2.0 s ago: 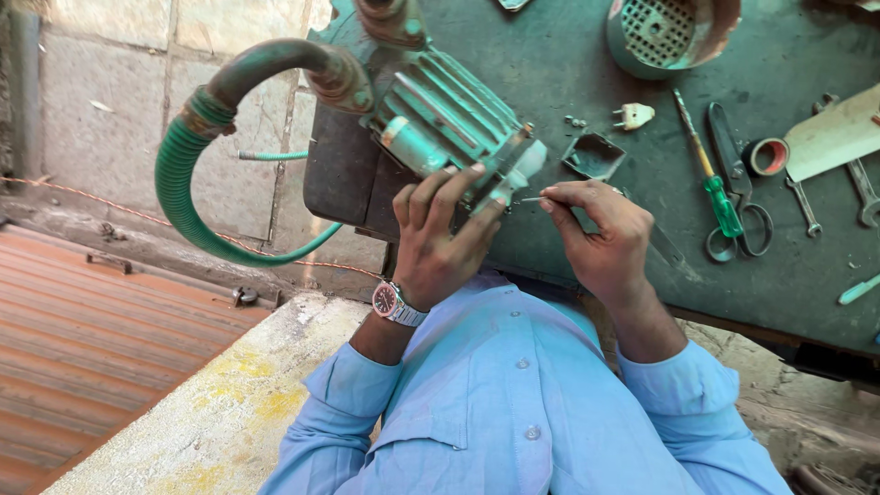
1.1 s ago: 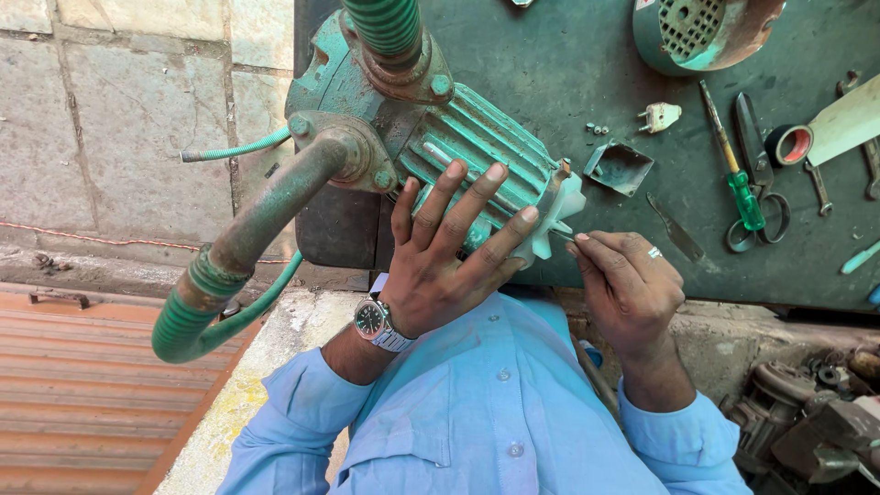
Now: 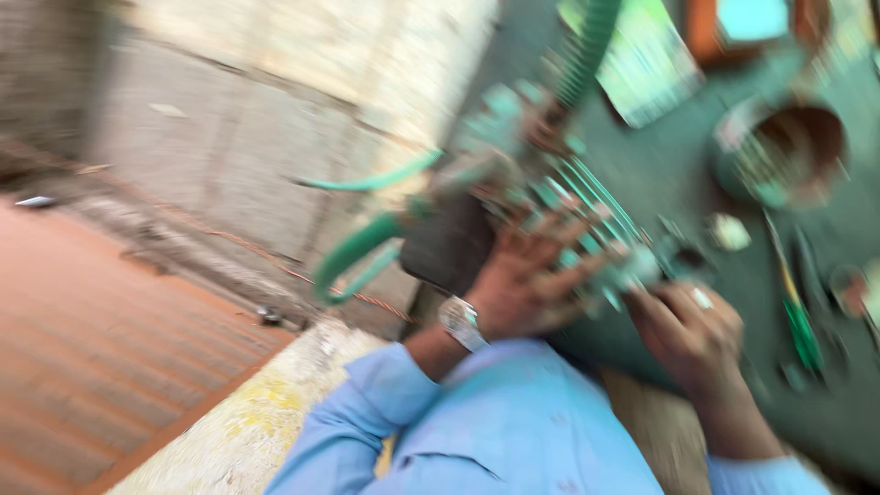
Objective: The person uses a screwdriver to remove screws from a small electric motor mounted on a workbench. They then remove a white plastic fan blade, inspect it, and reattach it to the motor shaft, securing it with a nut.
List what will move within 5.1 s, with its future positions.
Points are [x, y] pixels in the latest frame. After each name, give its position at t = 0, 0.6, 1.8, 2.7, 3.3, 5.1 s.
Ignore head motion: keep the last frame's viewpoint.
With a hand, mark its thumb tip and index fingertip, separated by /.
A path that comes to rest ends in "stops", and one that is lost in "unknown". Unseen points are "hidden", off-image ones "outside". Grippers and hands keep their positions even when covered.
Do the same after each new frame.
large open-ended steel wrench: outside outside outside outside [877, 316] outside
left hand: [594, 297]/[619, 249] [595, 297]/[621, 244] [598, 285]/[614, 221] [609, 281]/[616, 205] [626, 272]/[618, 211] [647, 286]/[635, 207]
right hand: [629, 299]/[631, 292] [614, 290]/[617, 274] [656, 304]/[667, 286] outside [852, 352]/[875, 353] unknown

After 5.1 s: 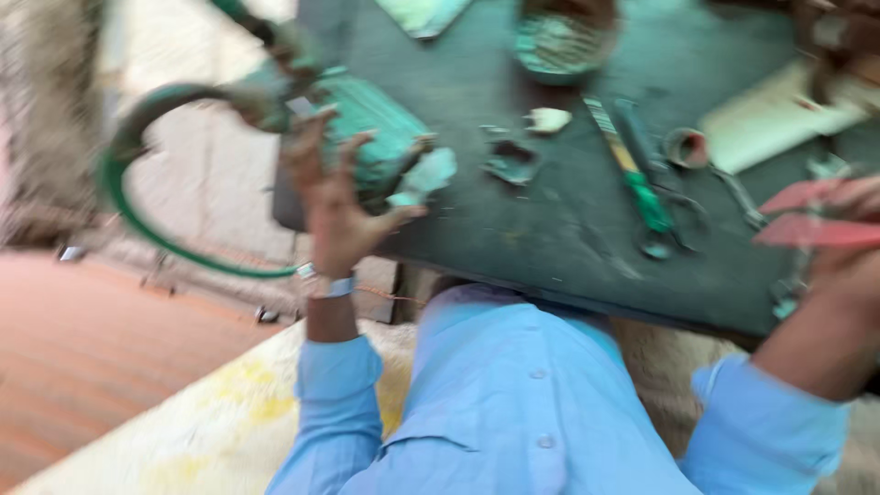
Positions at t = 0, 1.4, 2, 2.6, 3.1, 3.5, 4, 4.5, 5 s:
red and yellow handled pliers: hidden [262, 212] [316, 224] [329, 222] [345, 224] [346, 226] [348, 223] [346, 220] [403, 221]
left hand: [426, 208]/[370, 134] [381, 206]/[374, 199] stops

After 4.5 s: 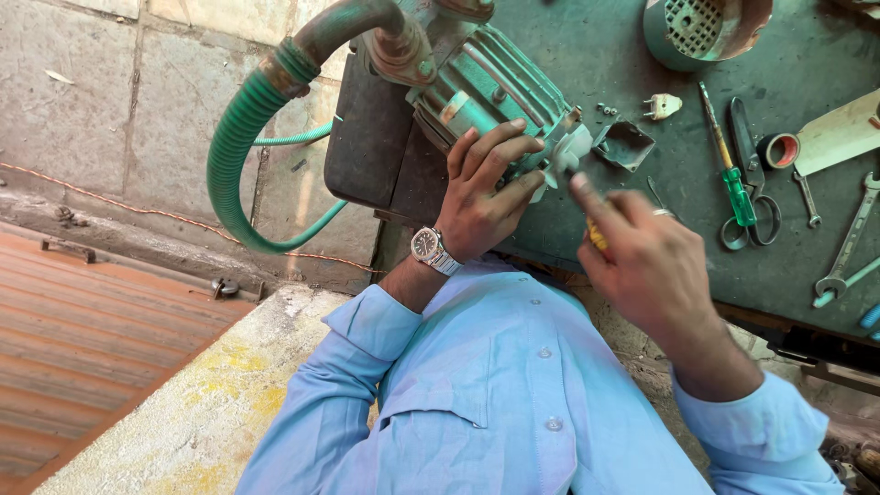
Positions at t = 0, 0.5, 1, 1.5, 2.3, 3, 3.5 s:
red and yellow handled pliers: [590, 217] [619, 222] [628, 230] [634, 244] [688, 233] stops
green-handled screwdriver: [727, 162] [727, 162] [727, 162] [727, 162] [744, 175] [748, 194] [748, 194]
left hand: [535, 185]/[541, 182] [539, 189]/[542, 182] [566, 185]/[566, 180] [596, 166]/[596, 159] [607, 225]/[608, 223] [624, 224]/[620, 220] [629, 221]/[630, 213]
right hand: [590, 237]/[587, 175] [608, 240]/[621, 173] [620, 246]/[628, 204] [624, 263]/[641, 214] [734, 209]/[757, 190] [803, 201]/[807, 198] outside

